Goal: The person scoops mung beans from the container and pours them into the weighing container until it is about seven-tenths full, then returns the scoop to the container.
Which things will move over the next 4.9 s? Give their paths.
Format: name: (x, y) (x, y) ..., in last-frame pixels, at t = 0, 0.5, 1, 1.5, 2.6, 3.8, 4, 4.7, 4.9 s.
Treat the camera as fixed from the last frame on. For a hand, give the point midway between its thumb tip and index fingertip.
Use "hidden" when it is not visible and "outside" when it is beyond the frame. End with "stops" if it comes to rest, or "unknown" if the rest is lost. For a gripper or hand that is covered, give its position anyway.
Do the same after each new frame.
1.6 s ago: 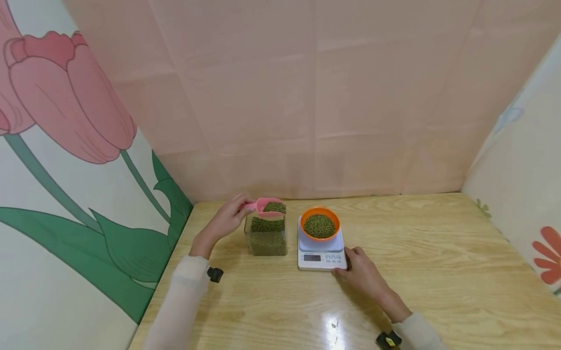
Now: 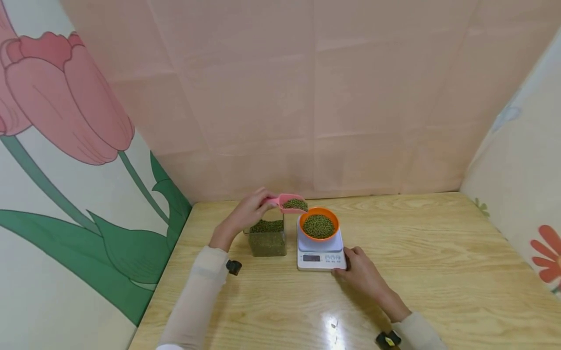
pink plastic scoop: (289, 203) (294, 206) (296, 208) (298, 209) (300, 213) (301, 214) (301, 213) (295, 210) (292, 210)
left hand: (288, 204) (292, 206) (295, 207) (297, 208) (304, 211) (303, 211) (302, 211) (296, 207) (292, 207)

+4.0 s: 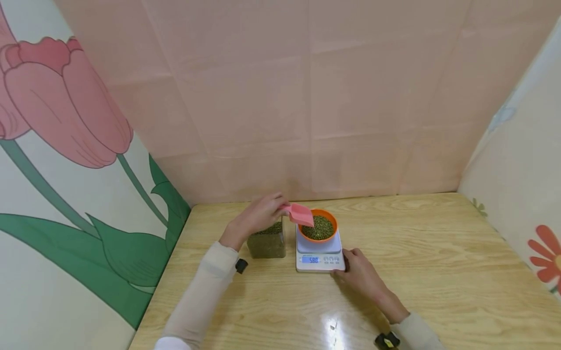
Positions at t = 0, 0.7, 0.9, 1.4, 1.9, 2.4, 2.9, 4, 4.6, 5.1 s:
pink plastic scoop: (299, 214) (293, 211) (291, 211) (280, 209) (271, 209) (266, 210) (260, 214) (255, 220) (257, 224) (260, 225)
left hand: (300, 212) (294, 209) (290, 208) (280, 207) (272, 208) (266, 208) (262, 212) (258, 218) (261, 223) (264, 225)

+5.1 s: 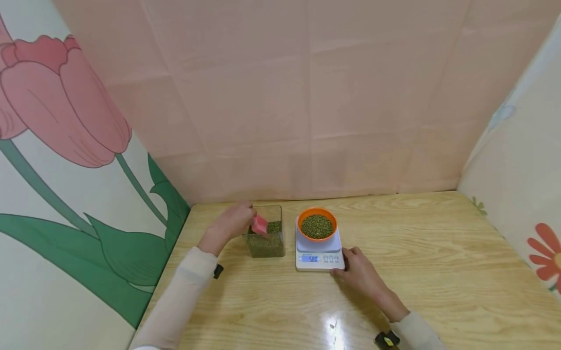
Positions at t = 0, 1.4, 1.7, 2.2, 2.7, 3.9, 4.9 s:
left hand: (263, 224) (276, 226) (277, 227) (278, 229) (278, 228) (275, 220) (267, 218)

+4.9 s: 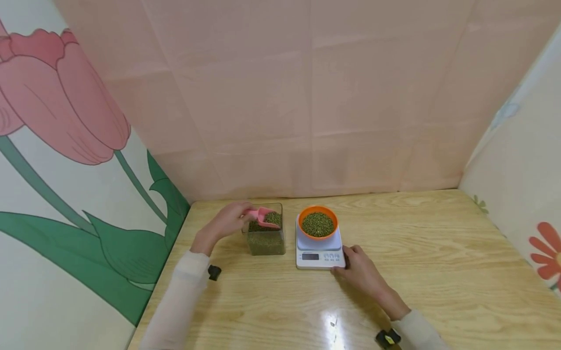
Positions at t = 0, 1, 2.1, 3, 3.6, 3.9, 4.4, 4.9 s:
pink plastic scoop: (264, 218) (258, 211) (260, 207) (273, 199) (281, 198) (287, 199) (294, 203) (298, 206)
left hand: (268, 216) (259, 211) (260, 208) (272, 201) (280, 199) (285, 201) (292, 203) (297, 205)

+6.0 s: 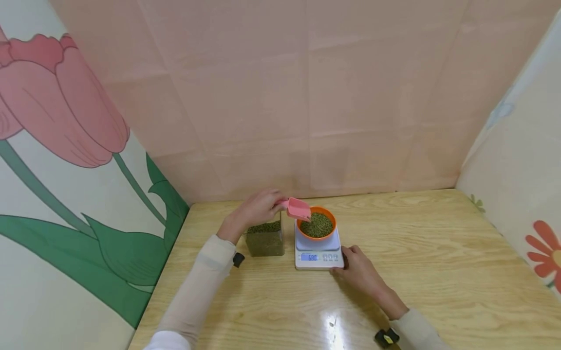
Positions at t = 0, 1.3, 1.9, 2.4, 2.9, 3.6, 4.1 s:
pink plastic scoop: (296, 209) (279, 208) (263, 206) (256, 217) (258, 225) (263, 227) (265, 227)
left hand: (298, 207) (280, 206) (263, 207) (259, 214) (263, 222) (269, 225) (272, 224)

